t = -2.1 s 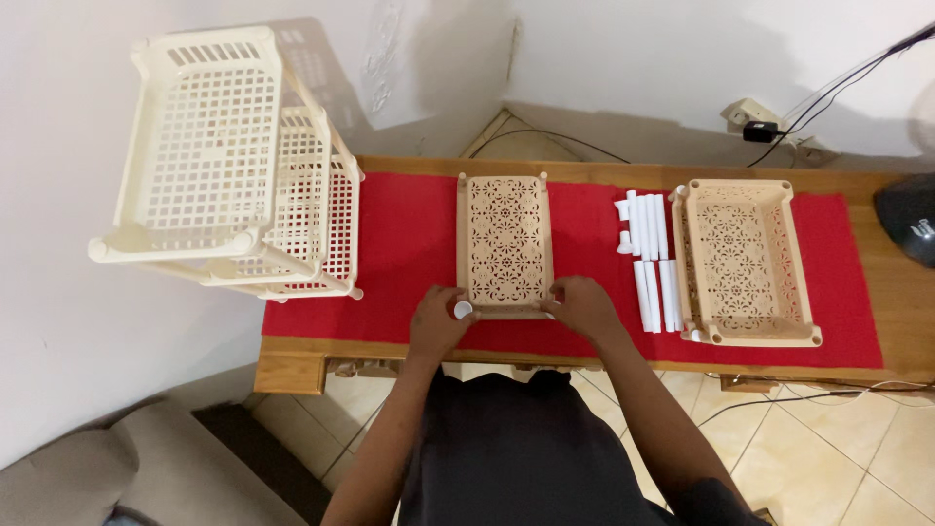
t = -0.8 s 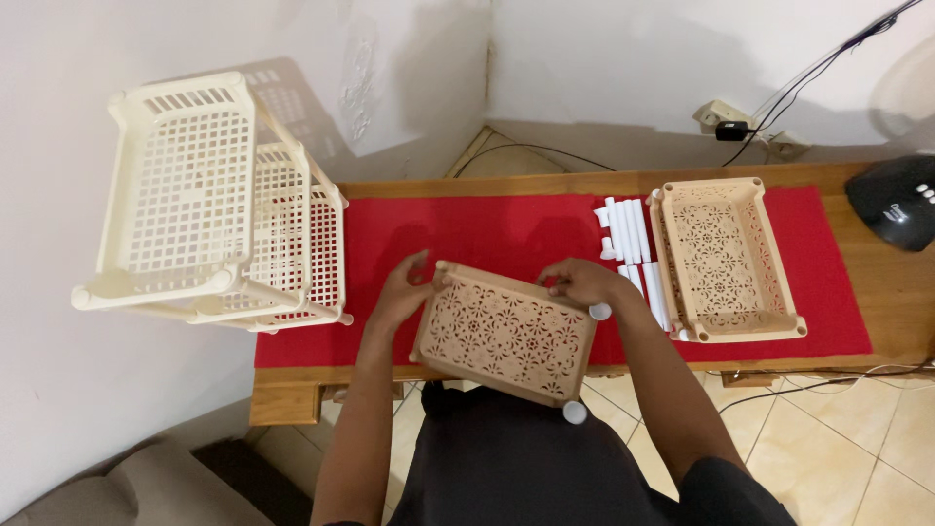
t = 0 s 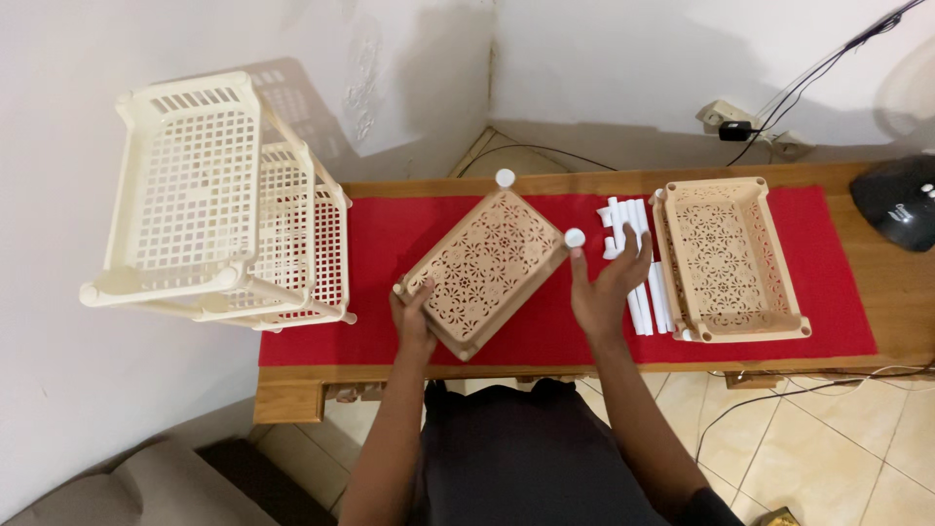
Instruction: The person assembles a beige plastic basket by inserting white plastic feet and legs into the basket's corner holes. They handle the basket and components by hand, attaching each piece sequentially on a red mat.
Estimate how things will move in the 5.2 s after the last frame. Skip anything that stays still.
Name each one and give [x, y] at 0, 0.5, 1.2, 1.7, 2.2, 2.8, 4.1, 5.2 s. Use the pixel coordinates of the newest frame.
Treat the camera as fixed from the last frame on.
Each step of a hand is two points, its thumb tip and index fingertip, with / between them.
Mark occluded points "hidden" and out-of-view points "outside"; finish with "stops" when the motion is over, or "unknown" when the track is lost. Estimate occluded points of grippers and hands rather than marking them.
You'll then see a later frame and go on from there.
white plastic foot: [611, 248] [611, 248] [611, 248] [611, 248] [611, 248] [604, 257] [534, 289] [542, 321]
left hand: [432, 280]/[404, 276] [463, 301]/[433, 304] [481, 314]/[456, 325] [479, 311]/[430, 306] [579, 284]/[579, 255] [597, 276]/[598, 252] [535, 295]/[528, 283] [541, 326]/[538, 309]
right hand: [571, 254]/[624, 228] [506, 315]/[540, 283] [521, 307]/[550, 275] [528, 300]/[549, 277] [613, 272]/[624, 253] [611, 272]/[614, 248] [537, 301]/[539, 267] [551, 325]/[545, 308]

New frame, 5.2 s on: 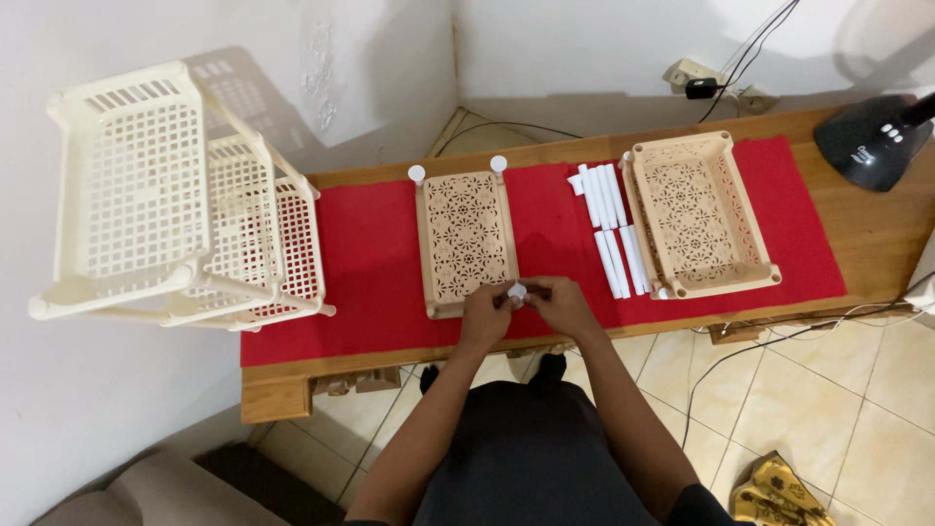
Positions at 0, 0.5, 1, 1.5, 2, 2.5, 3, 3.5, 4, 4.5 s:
white plastic foot: [576, 184] [576, 184] [576, 184] [576, 184] [576, 184] [576, 184] [576, 184] [576, 184] [566, 186] [520, 221]
left hand: [516, 297]/[513, 282] [519, 302]/[515, 286] [518, 304]/[514, 286] [492, 296]/[498, 274] [484, 291]/[488, 272] [483, 291]/[487, 274] [506, 303]/[507, 287] [522, 310]/[517, 295] [515, 321]/[508, 296] [488, 293]/[484, 277]
right hand: [526, 296]/[519, 279] [528, 301]/[521, 285] [529, 303]/[521, 286] [525, 311]/[513, 285] [511, 307]/[522, 295] [503, 300]/[523, 297] [517, 294]/[525, 297] [529, 282]/[533, 287] [569, 193]/[564, 172] [527, 220]/[524, 215]

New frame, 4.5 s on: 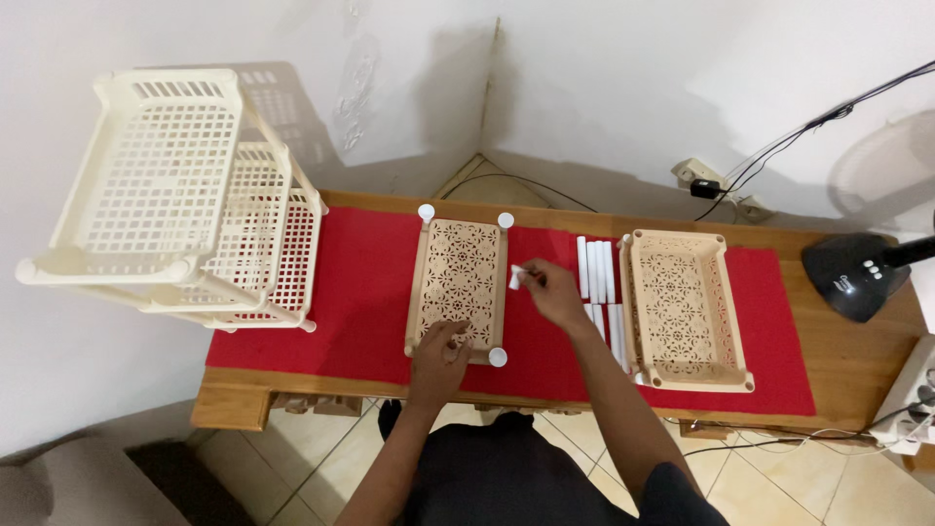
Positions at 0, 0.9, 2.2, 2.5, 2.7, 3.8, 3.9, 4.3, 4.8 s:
white plastic foot: [516, 276] [457, 306] [438, 319] [428, 337] [414, 336] [394, 345] stops
left hand: [470, 342]/[469, 324] [459, 318]/[455, 288] [440, 312]/[430, 295] [431, 322]/[432, 324] [417, 324]/[420, 324] [394, 336]/[392, 336] [395, 336]/[393, 336] [394, 336]/[396, 335] [410, 345]/[396, 334]
right hand: [522, 275]/[520, 269] [461, 324]/[465, 292] [459, 319]/[459, 330] [434, 327]/[436, 326] [423, 326]/[423, 328] [397, 339]/[404, 334] [397, 338]/[406, 334] [396, 340]/[419, 329] [478, 352]/[495, 343]

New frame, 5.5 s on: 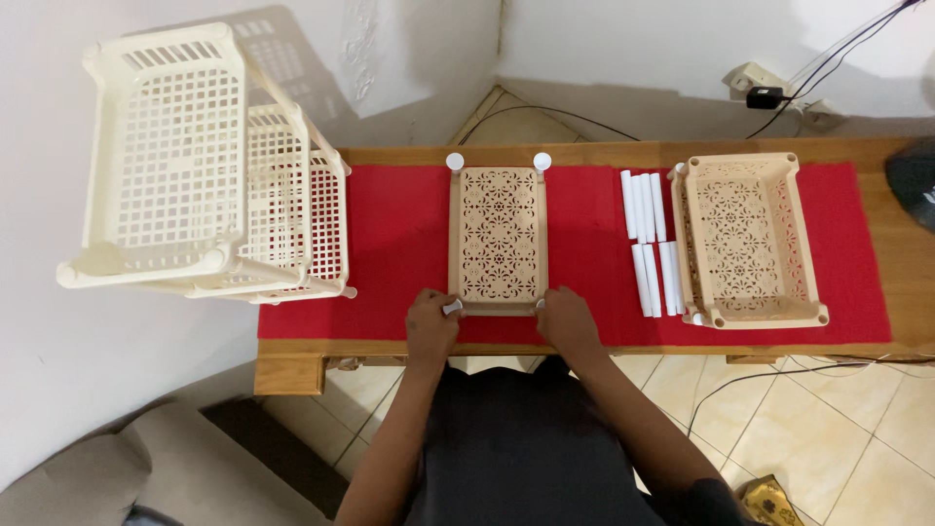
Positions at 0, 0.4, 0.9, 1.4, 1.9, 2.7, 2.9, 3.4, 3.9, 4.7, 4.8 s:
beige patterned plastic basket: [498, 240] [498, 240] [500, 248] [504, 253] [509, 220] [508, 223] [509, 227] [509, 248] [507, 258] [509, 250] [508, 251]
white plastic foot: [541, 304] [541, 310] [550, 319] [556, 320] [554, 306] hidden hidden hidden hidden hidden hidden
left hand: [462, 311]/[456, 297] [465, 300]/[438, 276] [470, 302]/[450, 287] [470, 274]/[448, 258] [475, 236]/[449, 214] [429, 223]/[432, 195] [439, 228]/[438, 202] [460, 258]/[449, 221] [462, 269]/[454, 251] stops
right hand: [537, 308]/[545, 307] [527, 290]/[554, 275] [532, 294]/[551, 279] [553, 257]/[560, 248] [554, 229]/[558, 214] [589, 217]/[574, 197] [569, 236]/[572, 197] [561, 259]/[565, 224] [555, 272]/[557, 239] [554, 266]/[555, 237] [554, 265]/[554, 235]

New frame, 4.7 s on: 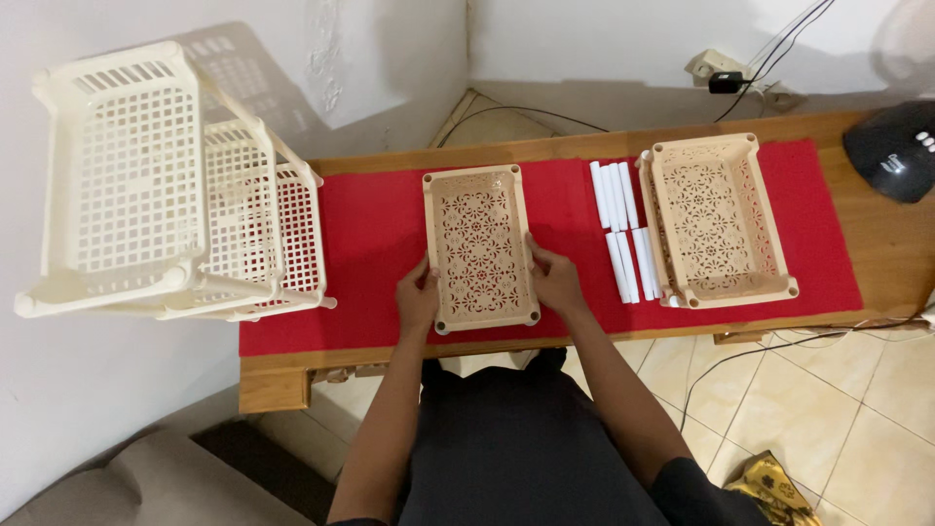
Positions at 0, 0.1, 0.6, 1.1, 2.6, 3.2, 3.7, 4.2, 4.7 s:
beige patterned plastic basket: [481, 250] [480, 250] [477, 248] [475, 229] stops
white plastic leg tube: [618, 267] [618, 267] [618, 267] [607, 262] [509, 289] [545, 281] [559, 267] [535, 282] [534, 284]
left hand: [435, 266]/[429, 251] [435, 267]/[427, 252] [429, 263]/[424, 249] [425, 269]/[415, 255] [515, 283]/[522, 264] [504, 340]/[502, 299] [509, 299]/[511, 289] stops
right hand: [530, 263]/[528, 235] [529, 262]/[528, 233] [585, 270]/[589, 252] [597, 279]/[611, 274] [524, 278]/[511, 239] [540, 277]/[543, 277] [557, 271]/[558, 259] [546, 277]/[550, 271] [544, 286]/[544, 275]

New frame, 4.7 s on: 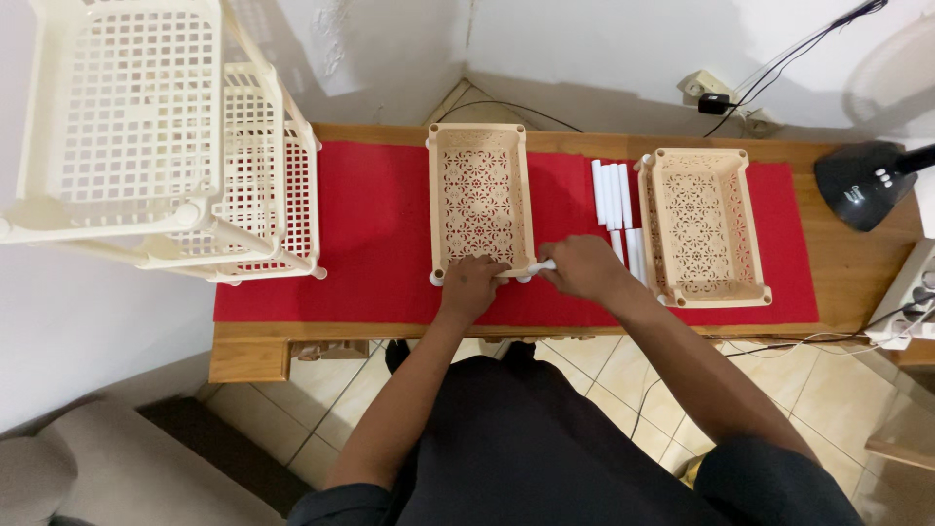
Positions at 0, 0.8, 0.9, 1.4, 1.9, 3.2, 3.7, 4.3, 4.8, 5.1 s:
white plastic leg tube: [617, 247] [617, 247] [617, 247] [617, 247] [617, 247] [619, 260] [618, 237] [537, 215] [483, 218] [486, 223]
left hand: [505, 280]/[507, 268] [504, 278]/[506, 268] [504, 278]/[506, 268] [504, 278]/[505, 267] [504, 278]/[504, 266] [580, 319]/[575, 317] [605, 271]/[605, 264] [524, 251]/[519, 230] [440, 221]/[437, 198] [438, 225]/[440, 218]
right hand: [545, 272]/[544, 262] [536, 270]/[541, 261] [532, 270]/[542, 260] [553, 264]/[557, 259] [536, 273]/[549, 259] [606, 291]/[615, 293] [589, 285]/[579, 279] [558, 234]/[569, 196] [519, 223]/[519, 208] [514, 237]/[515, 209]

